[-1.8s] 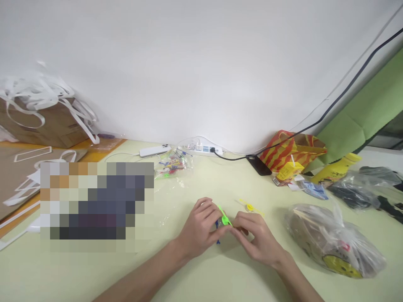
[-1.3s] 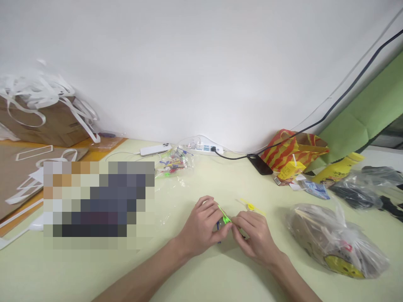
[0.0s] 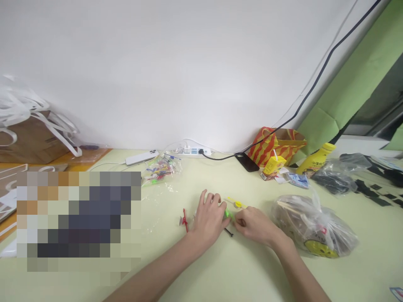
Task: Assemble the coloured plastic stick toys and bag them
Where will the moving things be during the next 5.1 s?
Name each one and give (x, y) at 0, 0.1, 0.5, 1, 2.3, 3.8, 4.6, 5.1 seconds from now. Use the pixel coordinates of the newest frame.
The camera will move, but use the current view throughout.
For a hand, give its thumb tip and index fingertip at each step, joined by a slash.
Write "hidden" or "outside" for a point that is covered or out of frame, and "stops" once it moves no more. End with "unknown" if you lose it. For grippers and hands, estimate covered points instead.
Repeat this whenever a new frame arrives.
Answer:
green arrow stick: (232, 217) (231, 219) (230, 232) stops
green suction cup base: (227, 214) (226, 216) (222, 221) hidden hidden (221, 226) stops
yellow arrow stick: (235, 202) (235, 202) (235, 202) (236, 202) (221, 207) (227, 204) (259, 186) (245, 213)
yellow suction cup base: (238, 205) (238, 205) (238, 205) (237, 204) (221, 208) (227, 208) (233, 228) (235, 221)
left hand: (228, 216)/(224, 212) (228, 218)/(223, 215) (226, 232)/(221, 221) (235, 237)/(232, 231) (223, 213)/(220, 210) (229, 210)/(228, 213) (237, 231)/(235, 230) (237, 226)/(231, 221)
right hand: (239, 224)/(247, 232) (234, 226)/(247, 235) (245, 199)/(248, 204) (243, 206)/(246, 213) (227, 213)/(224, 214) (237, 208)/(233, 212) (263, 196)/(261, 199) (252, 222)/(257, 231)

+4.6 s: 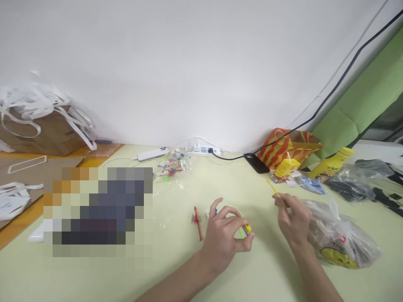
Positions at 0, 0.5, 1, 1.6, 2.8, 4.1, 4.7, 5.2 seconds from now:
yellow arrow stick: (273, 188) (256, 214) (255, 224) stops
red arrow stick: (198, 223) (198, 223) (198, 223) (194, 226) (191, 219) (194, 225) (194, 231) (190, 224)
red suction cup base: (194, 219) (194, 219) (193, 220) (192, 221) (177, 200) (191, 223) (193, 229) (188, 221)
left hand: (252, 232)/(250, 231) (248, 226)/(242, 221) (221, 214)/(222, 206) (191, 225)/(195, 222) (176, 205)/(180, 199) (191, 231)/(196, 218) (193, 236)/(197, 226) (189, 226)/(191, 222)
right hand: (278, 198)/(275, 201) (264, 223)/(269, 233) (265, 221)/(274, 230) (201, 214)/(207, 223) (200, 231)/(196, 237) (195, 222)/(194, 241) (193, 223)/(189, 245) (217, 209)/(217, 215)

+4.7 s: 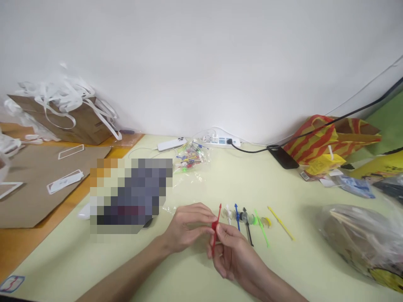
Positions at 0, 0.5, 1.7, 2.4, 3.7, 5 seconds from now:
red arrow stick: (217, 229) (211, 219) (213, 223) stops
red suction cup base: (215, 226) (207, 214) hidden hidden hidden hidden
white arrow stick: (229, 216) (229, 216) hidden (231, 224) (227, 218) (227, 230)
white suction cup base: (225, 213) (225, 213) (222, 220) (212, 214) (212, 211) (223, 228)
left hand: (215, 233)/(220, 225) (208, 219)/(211, 215) (221, 231)/(222, 218) (207, 215)/(220, 212) (210, 214)/(217, 208) (221, 235)/(227, 225)
right hand: (215, 221)/(210, 240) (239, 207)/(238, 213) (224, 226)/(220, 222) (235, 228)/(240, 239) (236, 216)/(227, 219) (225, 229)/(228, 230)

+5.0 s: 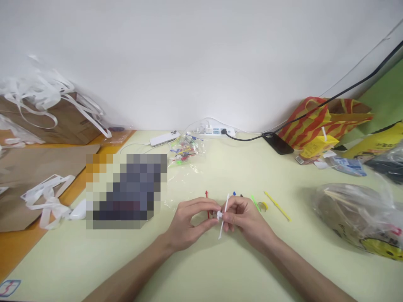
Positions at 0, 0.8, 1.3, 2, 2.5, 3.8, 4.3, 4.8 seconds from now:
white suction cup base: (219, 215) (222, 220) (219, 202) (213, 203) stops
blue arrow stick: (234, 195) (234, 195) (234, 195) (234, 195) (234, 195) (229, 201) (228, 202) (234, 200)
blue suction cup base: hidden hidden (235, 202) (235, 203) (229, 205) (220, 201) stops
left hand: (217, 222)/(222, 212) (221, 225)/(227, 218) (219, 207)/(223, 203) (216, 209)/(219, 204) (223, 213)/(230, 203) (218, 206)/(220, 201) stops
right hand: (221, 216)/(225, 216) (225, 223)/(229, 219) (235, 205)/(232, 201) (234, 207)/(230, 204) (231, 210)/(228, 202) (235, 207)/(235, 206) (232, 205)/(231, 209) (235, 200)/(234, 204)

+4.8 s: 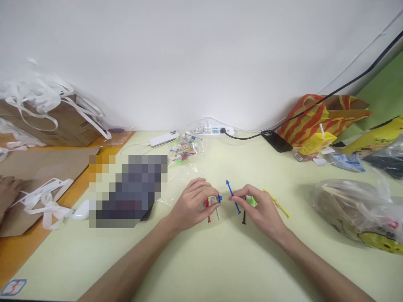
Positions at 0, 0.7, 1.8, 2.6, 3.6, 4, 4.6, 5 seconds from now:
blue arrow stick: (233, 197) (229, 205) (231, 203) (230, 204) (228, 204) (227, 205) (227, 207) (223, 204)
blue suction cup base: (219, 199) (224, 205) (228, 202) (226, 203) (224, 202) (222, 203) (222, 202) hidden
left hand: (218, 204)/(220, 198) (221, 209)/(228, 202) (227, 207)/(229, 201) (225, 206)/(226, 205) (226, 207)/(226, 200) (225, 209)/(227, 201) (226, 209)/(230, 198) (229, 215)/(235, 206)
right hand: (234, 198)/(234, 202) (230, 208)/(228, 208) (251, 184)/(256, 192) (235, 206)/(239, 205) (241, 202)/(227, 198) (241, 207)/(238, 194) (238, 205)/(238, 207) (234, 206)/(237, 207)

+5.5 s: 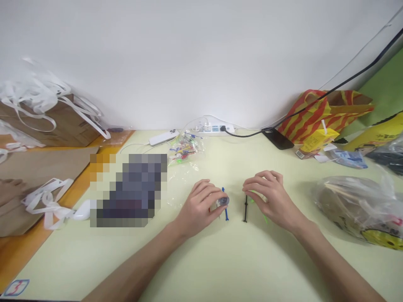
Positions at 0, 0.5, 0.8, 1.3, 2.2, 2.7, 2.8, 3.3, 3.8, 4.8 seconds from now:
black arrow stick: (246, 207) (243, 210) (244, 208) (235, 209) (230, 215) (231, 223) (232, 223) (233, 210) (231, 208) (236, 199)
black suction cup base: (224, 201) (218, 194) (219, 195) (224, 200) (229, 210) (230, 216) (230, 216) (231, 207) (229, 204) (235, 197)
left hand: (225, 205)/(228, 199) (217, 198)/(223, 189) (219, 202)/(220, 194) (222, 207)/(225, 197) (226, 216)/(234, 209) (228, 220)/(236, 216) (230, 220)/(237, 217) (227, 212)/(235, 206) (227, 209)/(228, 207) (228, 210)/(229, 197)
right hand: (249, 192)/(244, 195) (260, 203)/(245, 212) (262, 204)/(251, 213) (246, 203)/(236, 212) (238, 213)/(232, 219) (242, 208)/(240, 217) (242, 209)/(240, 218) (240, 207)/(239, 212) (238, 214)/(233, 215) (237, 202)/(235, 196)

